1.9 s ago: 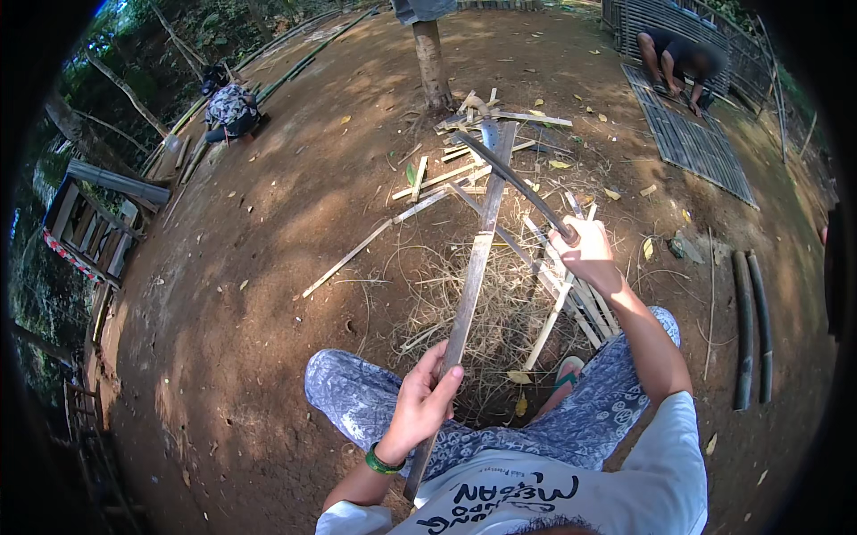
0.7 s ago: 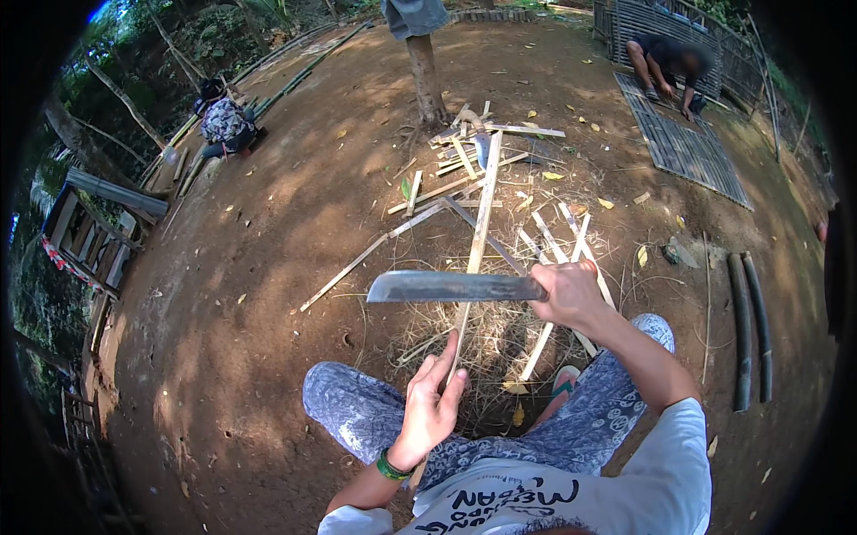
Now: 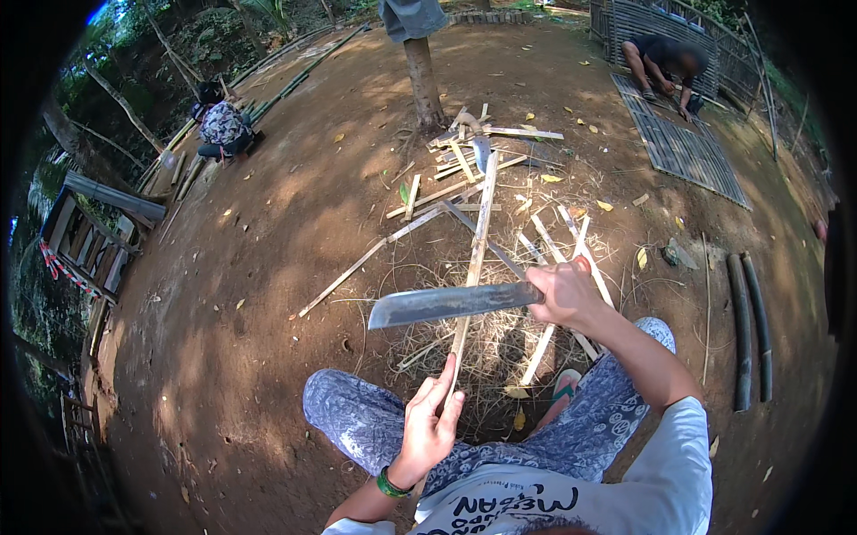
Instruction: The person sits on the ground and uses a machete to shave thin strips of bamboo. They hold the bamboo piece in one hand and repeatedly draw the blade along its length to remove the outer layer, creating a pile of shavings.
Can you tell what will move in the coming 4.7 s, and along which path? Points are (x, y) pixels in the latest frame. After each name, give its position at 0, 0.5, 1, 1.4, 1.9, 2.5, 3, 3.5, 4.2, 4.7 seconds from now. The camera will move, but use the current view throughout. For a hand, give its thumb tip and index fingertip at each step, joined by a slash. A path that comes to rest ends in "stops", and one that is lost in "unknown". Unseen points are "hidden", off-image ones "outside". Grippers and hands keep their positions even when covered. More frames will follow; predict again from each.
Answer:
machete with reddish handle: (469, 300) (479, 278) (507, 215) (555, 163) (466, 245) (522, 192) (531, 201) (545, 188) (487, 238) (548, 223)
flat bamboo strip with dark back: (465, 318) (467, 319) (469, 323) (462, 328) (467, 309) (455, 310) (479, 324) (498, 331) (362, 289) (452, 344)
left hand: (460, 396)/(449, 357) (458, 406)/(447, 370) (453, 418)/(444, 383) (446, 424)/(440, 388) (447, 410)/(449, 371) (438, 370)/(454, 342) (456, 347)/(498, 345) (489, 334)/(518, 337) (390, 260)/(392, 245) (469, 335)/(463, 309)
right hand: (533, 299)/(540, 289) (540, 289)/(545, 279) (555, 246)/(564, 238) (565, 219)/(574, 228) (517, 282)/(529, 279) (520, 261)/(516, 263) (520, 261)/(516, 250) (528, 245)/(527, 250) (489, 300)/(486, 305) (523, 255)/(526, 260)

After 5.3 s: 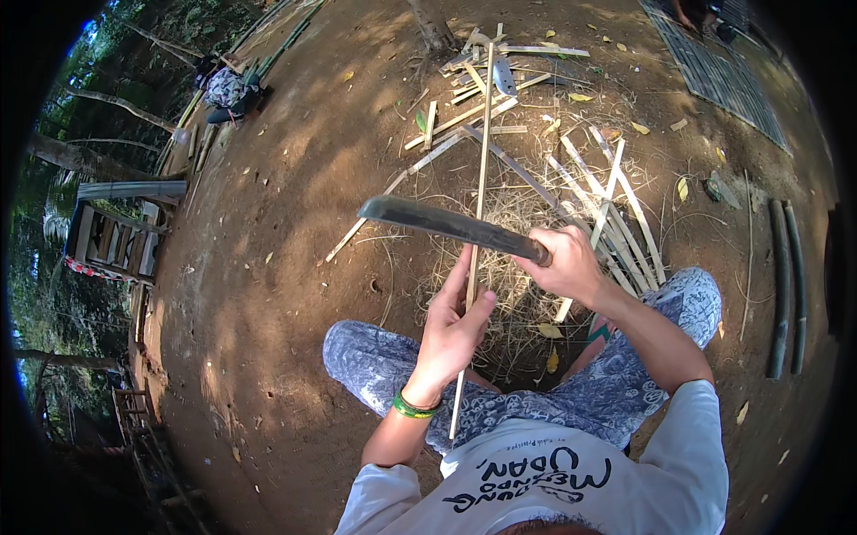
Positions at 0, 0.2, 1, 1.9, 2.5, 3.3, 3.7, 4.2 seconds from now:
machete with reddish handle: (469, 230) (454, 286) (477, 233) (580, 84) (447, 309) (486, 169) (571, 75) (466, 275)
flat bamboo strip with dark back: (475, 254) (478, 245) (476, 261) (484, 281) (445, 254) (463, 284) (461, 285) (472, 270)
left hand: (493, 299)/(467, 250) (496, 295)/(467, 242) (490, 337)/(464, 276) (453, 420)/(446, 365) (448, 321)/(456, 297) (446, 388)/(456, 347) (445, 402)/(454, 363) (453, 367)/(467, 331)
right hand: (521, 256)/(536, 255) (517, 280)/(528, 276) (537, 236)/(542, 230) (614, 130)/(622, 137) (515, 297)/(519, 287) (553, 206)/(561, 194) (599, 125)/(605, 129) (537, 274)/(540, 254)

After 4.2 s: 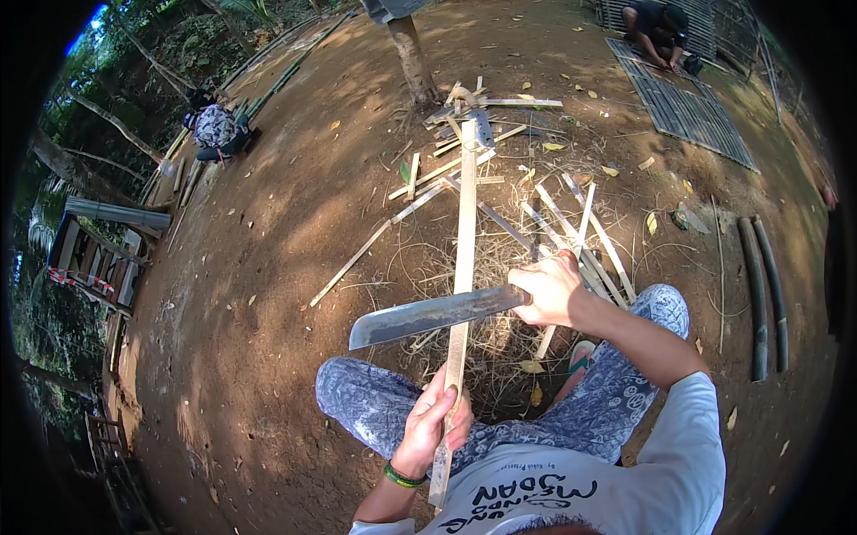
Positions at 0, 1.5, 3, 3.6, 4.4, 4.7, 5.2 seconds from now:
machete with reddish handle: (455, 309) (472, 149) (460, 271) (458, 350) (467, 300) (458, 358) (470, 297)
flat bamboo strip with dark back: (462, 301) (469, 281) (474, 307) (463, 296) (458, 312) (460, 309) (465, 319)
left hand: (448, 389)/(458, 358) (465, 390)/(457, 359) (451, 374)/(474, 365) (449, 362)/(471, 363) (446, 373)/(468, 372) (447, 373)/(468, 368) (450, 379)/(471, 376)
right hand: (519, 305)/(521, 287) (489, 224)/(493, 230) (522, 290)/(533, 280) (523, 341)/(523, 317) (530, 305)/(532, 289) (522, 337)/(522, 316) (534, 304)/(535, 285)

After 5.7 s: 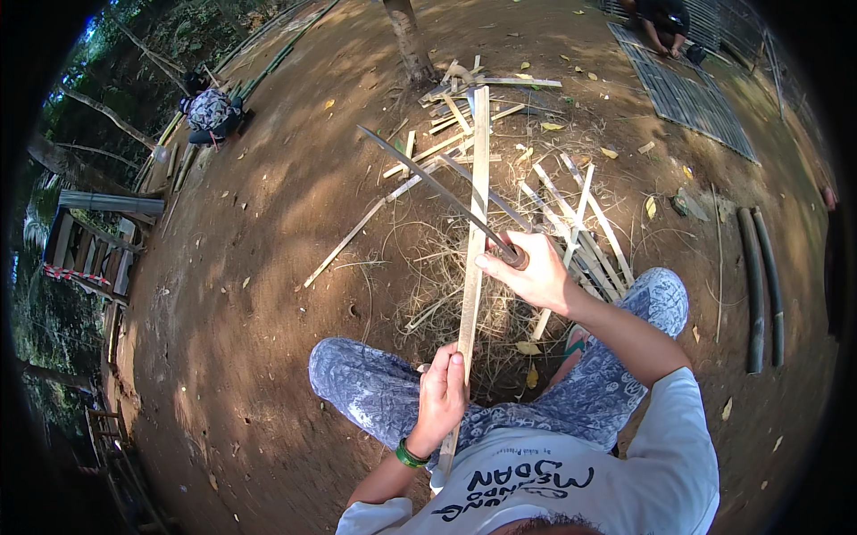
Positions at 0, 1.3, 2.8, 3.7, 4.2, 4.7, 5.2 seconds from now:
machete with reddish handle: (453, 201) (507, 157) (534, 113) (638, 90) (660, 118) (720, 153) (735, 258)
flat bamboo strip with dark back: (473, 278) (477, 300) (473, 288) (529, 221) (552, 224) (611, 152) (688, 200)
left hand: (457, 356)/(467, 350) (452, 397)/(466, 385) (459, 389)/(455, 375) (457, 341)/(456, 321) (458, 356)/(456, 327) (386, 310)/(391, 317) (454, 323)/(443, 305)
right hand: (482, 262)/(495, 262) (566, 193)/(575, 187) (547, 180)/(547, 187) (613, 116)/(604, 117) (631, 123)/(632, 124) (699, 136)/(699, 141) (735, 240)/(731, 242)

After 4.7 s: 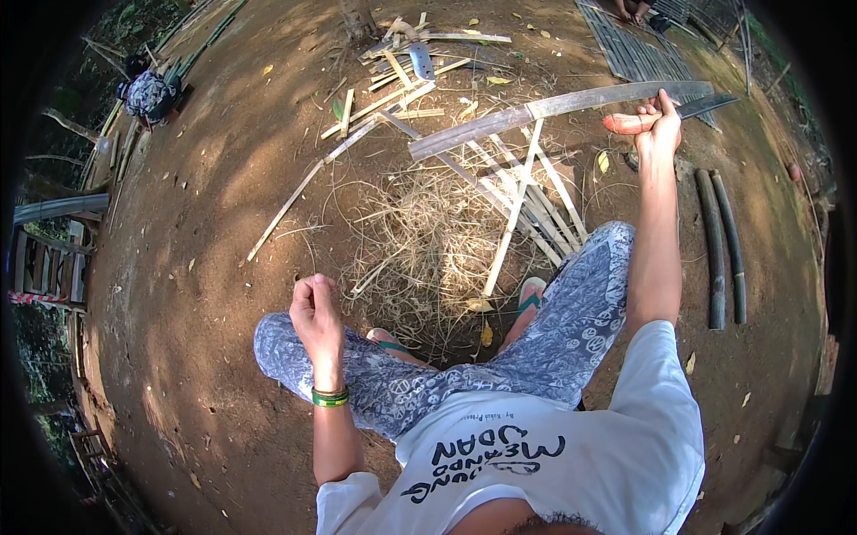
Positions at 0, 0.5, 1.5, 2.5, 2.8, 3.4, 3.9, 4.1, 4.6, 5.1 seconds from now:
machete with reddish handle: (683, 111) (695, 216) hidden (562, 233) (571, 235) (569, 222) (567, 221) (574, 217) (572, 212) (565, 213)
flat bamboo strip with dark back: (562, 104) (646, 154) (646, 182) stops
pale bamboo strip: (517, 207) (517, 207) (517, 207) (520, 200) (519, 197) (484, 173) (461, 171) (464, 175) (472, 178) (486, 180)
left hand: (323, 277)/(330, 284) (397, 285)/(385, 267) (427, 330)/(420, 315) (489, 298)/(477, 295) (486, 289)/(483, 291) (436, 243)/(444, 247) (462, 252)/(467, 257) (472, 261)/(476, 265) (492, 266)/(493, 267) (504, 270)/(497, 264)
right hand: (660, 92)/(660, 97) (695, 199)/(690, 200) (581, 273)/(587, 272) (575, 280)/(583, 275) (574, 277)/(581, 272) (573, 257)/(580, 252) (578, 252)/(584, 247) (581, 254)/(587, 248) (582, 247)/(588, 241) (584, 247)/(590, 241)

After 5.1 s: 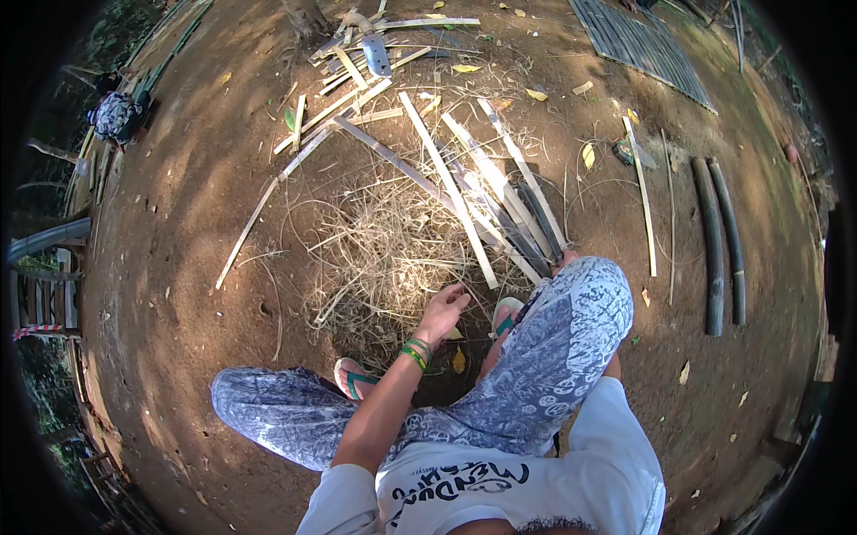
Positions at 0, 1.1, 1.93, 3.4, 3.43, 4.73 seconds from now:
machete with reddish handle: (542, 221) (484, 40) (379, 262) (302, 421) (303, 421) (335, 429)
wide bamboo strip with dark back: (501, 185) (463, 95) (272, 309) (365, 368) (366, 368) (346, 382)
left hand: (469, 296)/(463, 286) (408, 260)/(412, 238) (218, 368)/(190, 349) (355, 429)/(357, 437) (355, 429)/(357, 436) (258, 433)/(190, 327)
right hand: (564, 260)/(571, 252) (473, 140)/(490, 122) (403, 328)/(402, 310) (390, 488)/(426, 457) (390, 487)/(426, 457) (396, 469)/(427, 447)

